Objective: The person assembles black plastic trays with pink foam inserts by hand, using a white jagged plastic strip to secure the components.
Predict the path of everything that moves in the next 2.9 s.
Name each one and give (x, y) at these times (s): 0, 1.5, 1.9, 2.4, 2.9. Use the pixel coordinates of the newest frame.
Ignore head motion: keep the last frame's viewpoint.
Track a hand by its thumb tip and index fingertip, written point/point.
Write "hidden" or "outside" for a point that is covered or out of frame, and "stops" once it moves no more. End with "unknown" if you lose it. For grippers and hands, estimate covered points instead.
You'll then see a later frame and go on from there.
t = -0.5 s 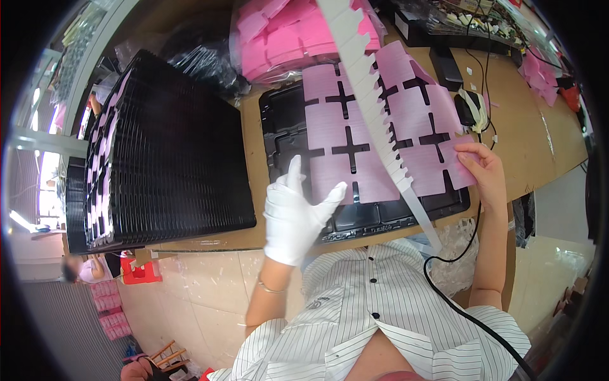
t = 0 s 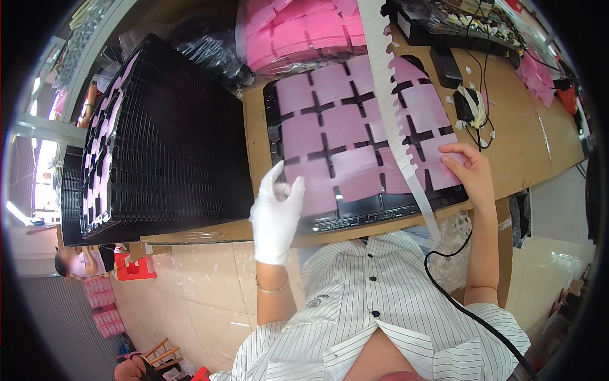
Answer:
left hand: (303, 182)/(280, 166) (299, 114)/(297, 105) (309, 164)/(304, 152) (302, 191)/(278, 168) (279, 177)/(258, 161)
right hand: (443, 159)/(442, 150) (415, 88)/(410, 83) (433, 149)/(429, 133) (456, 158)/(455, 122) (476, 147)/(468, 118)

